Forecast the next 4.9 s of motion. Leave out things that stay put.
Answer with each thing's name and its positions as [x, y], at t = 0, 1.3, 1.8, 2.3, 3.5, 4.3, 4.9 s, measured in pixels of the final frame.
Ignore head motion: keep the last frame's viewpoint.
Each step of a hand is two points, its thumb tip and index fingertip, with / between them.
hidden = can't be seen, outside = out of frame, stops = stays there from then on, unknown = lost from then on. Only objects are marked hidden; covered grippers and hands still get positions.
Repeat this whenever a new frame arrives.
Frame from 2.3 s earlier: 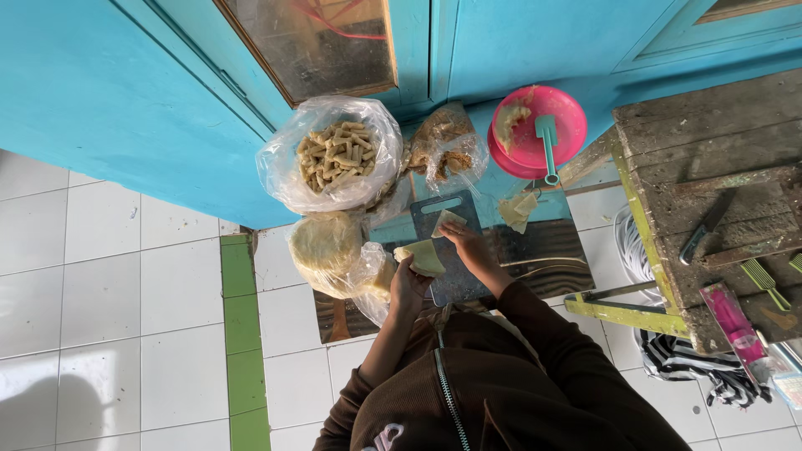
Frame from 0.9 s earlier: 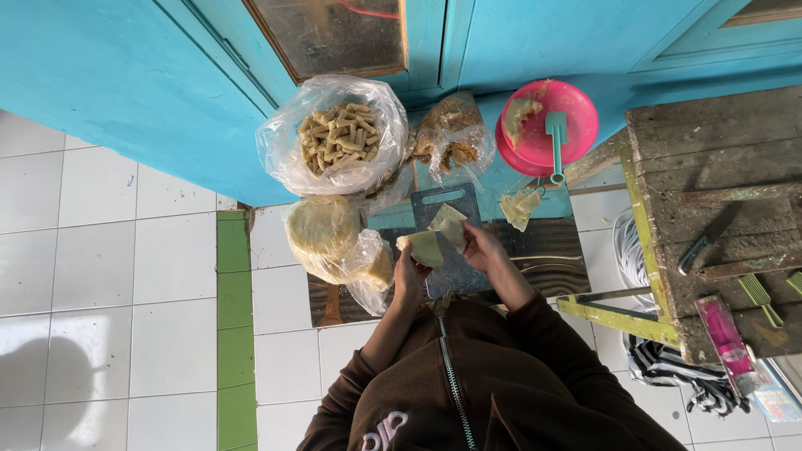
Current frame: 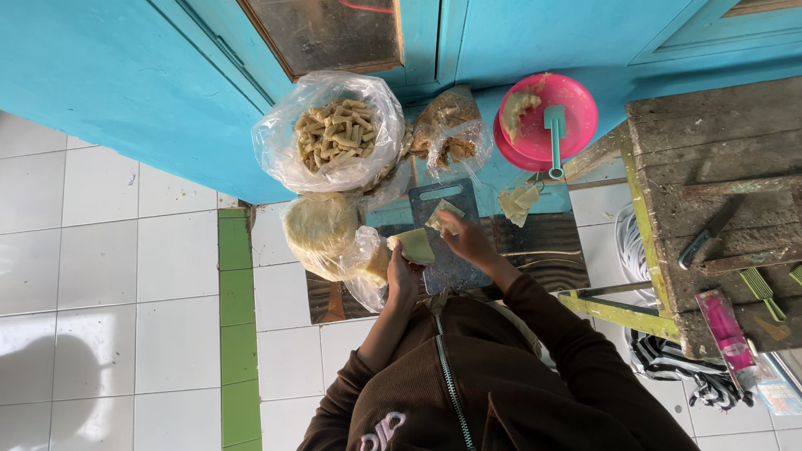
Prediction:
left hand: [396, 238]/[411, 234] [394, 236]/[416, 229] [408, 240]/[429, 235] [415, 239]/[422, 236] [396, 237]/[418, 231] [405, 236]/[429, 233] [428, 246]/[434, 241]
right hand: [439, 229]/[436, 207] [444, 214]/[448, 212] [428, 241]/[428, 233] [467, 198]/[466, 193] [435, 237]/[436, 229] stops

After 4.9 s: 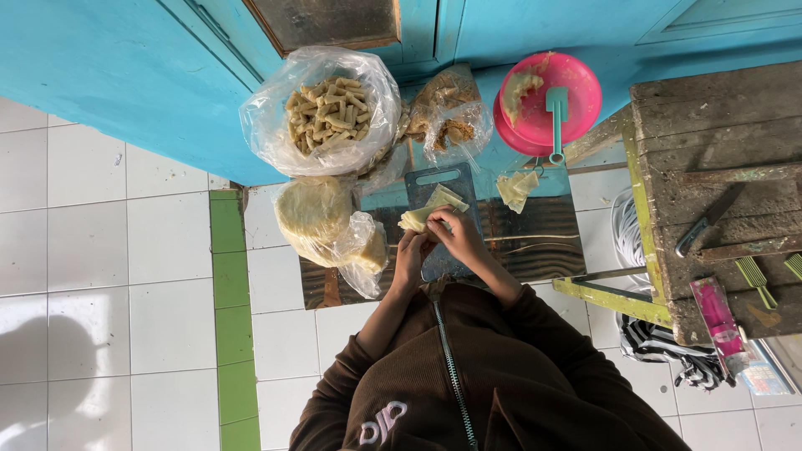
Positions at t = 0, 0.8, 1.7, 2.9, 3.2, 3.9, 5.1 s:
left hand: [424, 230]/[431, 226] [415, 230]/[427, 226] [403, 230]/[414, 225] [406, 228]/[415, 224] [405, 228]/[415, 226] [406, 225]/[416, 225] [431, 226]/[437, 226]
right hand: [429, 223]/[430, 219] [453, 205]/[446, 200] [440, 232]/[431, 220] [450, 212]/[457, 210] [458, 218]/[457, 214] [455, 210]/[460, 209] [434, 225]/[431, 221]

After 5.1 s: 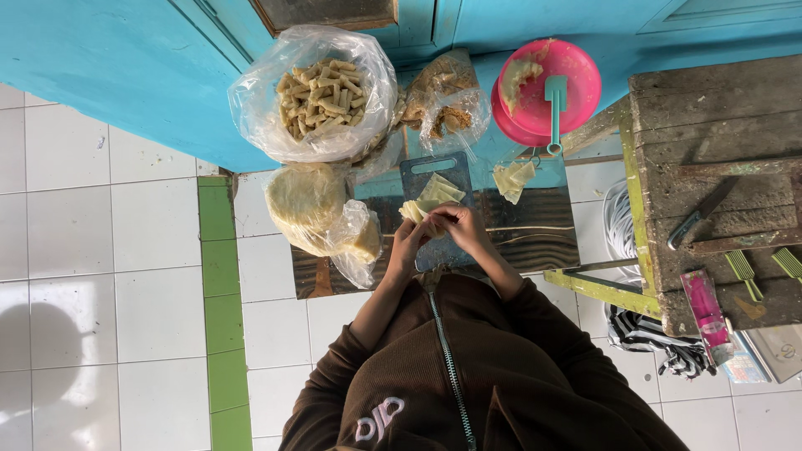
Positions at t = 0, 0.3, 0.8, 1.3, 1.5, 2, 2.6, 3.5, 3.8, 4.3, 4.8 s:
stack of pale yellow pastry wrappers: [416, 213] [418, 219] [408, 223] [405, 225] [404, 224] [415, 218] [420, 232] [423, 217] stops
left hand: [425, 215]/[431, 216] [417, 216]/[426, 219] [401, 218]/[410, 219] [397, 220]/[406, 220] [397, 219]/[406, 219] [400, 214]/[422, 209] [416, 221]/[426, 223] [407, 207]/[433, 227] [412, 215]/[437, 217] [415, 214]/[438, 219] [436, 222]/[441, 224]
right hand: [428, 215]/[425, 211] [456, 192]/[451, 194] [443, 219]/[428, 211] [442, 232]/[428, 224] [437, 234]/[430, 220] [423, 229]/[425, 220] [453, 227]/[461, 224] [430, 232]/[438, 222] [433, 227]/[438, 223] [435, 223]/[434, 220] [438, 220]/[435, 220]

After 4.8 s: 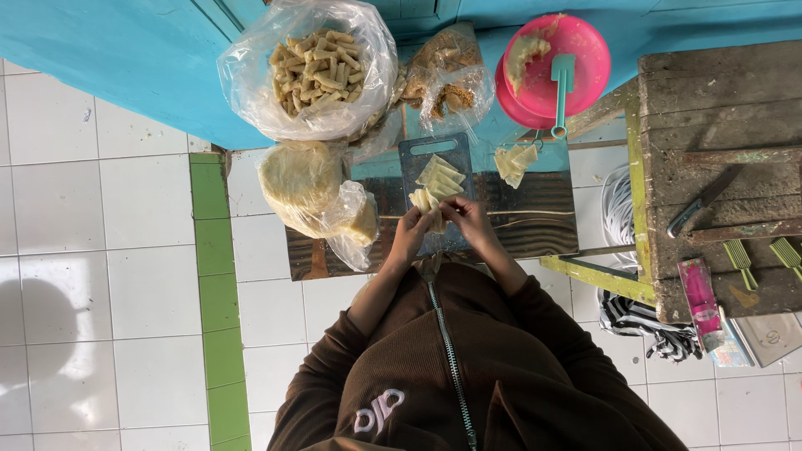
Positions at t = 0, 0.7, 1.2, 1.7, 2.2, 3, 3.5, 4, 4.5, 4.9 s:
stack of pale yellow pastry wrappers: [424, 202] [421, 207] [424, 209] [419, 215] [405, 223] [405, 225] [415, 220] [418, 214] stops
torn pastry wrapper: hidden hidden hidden hidden hidden hidden hidden hidden [454, 204] [500, 180]
left hand: [434, 205]/[439, 206] [426, 209]/[434, 211] [432, 208]/[433, 222] [415, 208]/[424, 216] [396, 217]/[407, 217] [397, 216]/[408, 218] [395, 213]/[416, 210] [416, 214]/[428, 214] [399, 213]/[415, 206] [399, 209]/[419, 204]
right hand: [436, 203]/[433, 202] [463, 192]/[454, 192] [445, 199]/[442, 196] [450, 202]/[443, 195] [441, 212]/[434, 204] [458, 205]/[454, 195] [435, 216]/[441, 209] [434, 212]/[437, 207] [478, 190]/[466, 192] [501, 184]/[512, 167]

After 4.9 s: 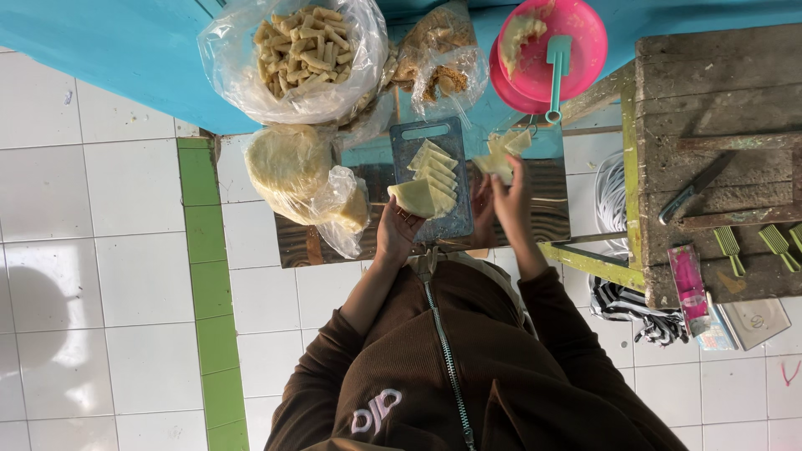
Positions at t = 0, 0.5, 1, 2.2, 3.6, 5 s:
stack of pale yellow pastry wrappers: [412, 197] [413, 188] [408, 189] [393, 200] [407, 200] [404, 201]
left hand: [392, 195]/[412, 190] [409, 194]/[423, 193] [396, 196]/[410, 188] [375, 202]/[388, 198] [381, 206]/[413, 204] [400, 201]/[404, 195]
right hand: [495, 170]/[506, 153] [420, 195]/[424, 190] [455, 176]/[448, 176] [439, 214]/[431, 205] [417, 204]/[416, 197] [446, 183]/[439, 182]

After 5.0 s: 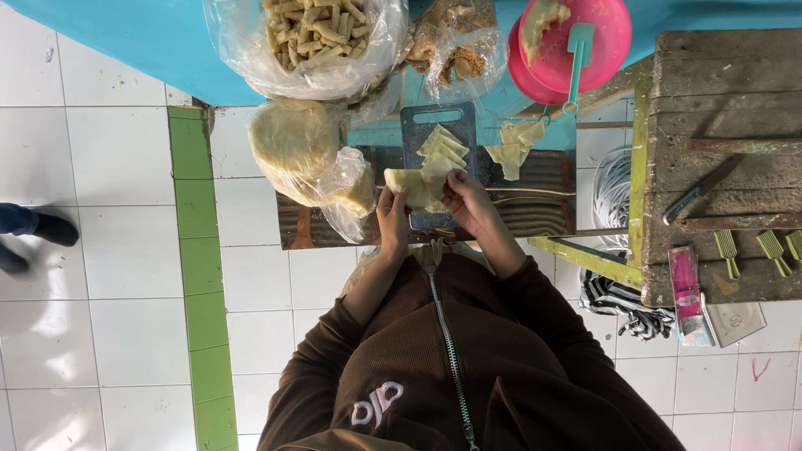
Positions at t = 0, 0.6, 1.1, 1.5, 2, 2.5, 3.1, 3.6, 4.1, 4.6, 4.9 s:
stack of pale yellow pastry wrappers: [406, 187] [398, 190] [396, 191] [402, 198] [409, 205] [408, 206] [407, 206] [379, 197] [386, 198] [393, 197] [401, 194]
triangular pastry wrapper: [437, 177] [435, 197] [436, 198] [438, 203] [443, 201] [442, 203] [442, 203] [416, 217] [435, 207] stops
left hand: [403, 186]/[407, 180] [393, 191]/[396, 184] [393, 190]/[397, 185] [396, 192]/[402, 188] [404, 196]/[410, 194] [402, 198]/[409, 196] [401, 199]/[407, 198] [369, 198]/[371, 194] [379, 198]/[383, 194] [387, 194]/[392, 192] [384, 193]/[396, 189]
right hand: [450, 170]/[443, 169] [453, 209]/[440, 196] [450, 216]/[435, 205] [456, 203]/[464, 200] [453, 209]/[464, 208] [456, 207]/[465, 205] [458, 207]/[462, 201] [428, 221]/[431, 215] [453, 206]/[449, 201] [452, 208]/[450, 200] [459, 205]/[460, 196]

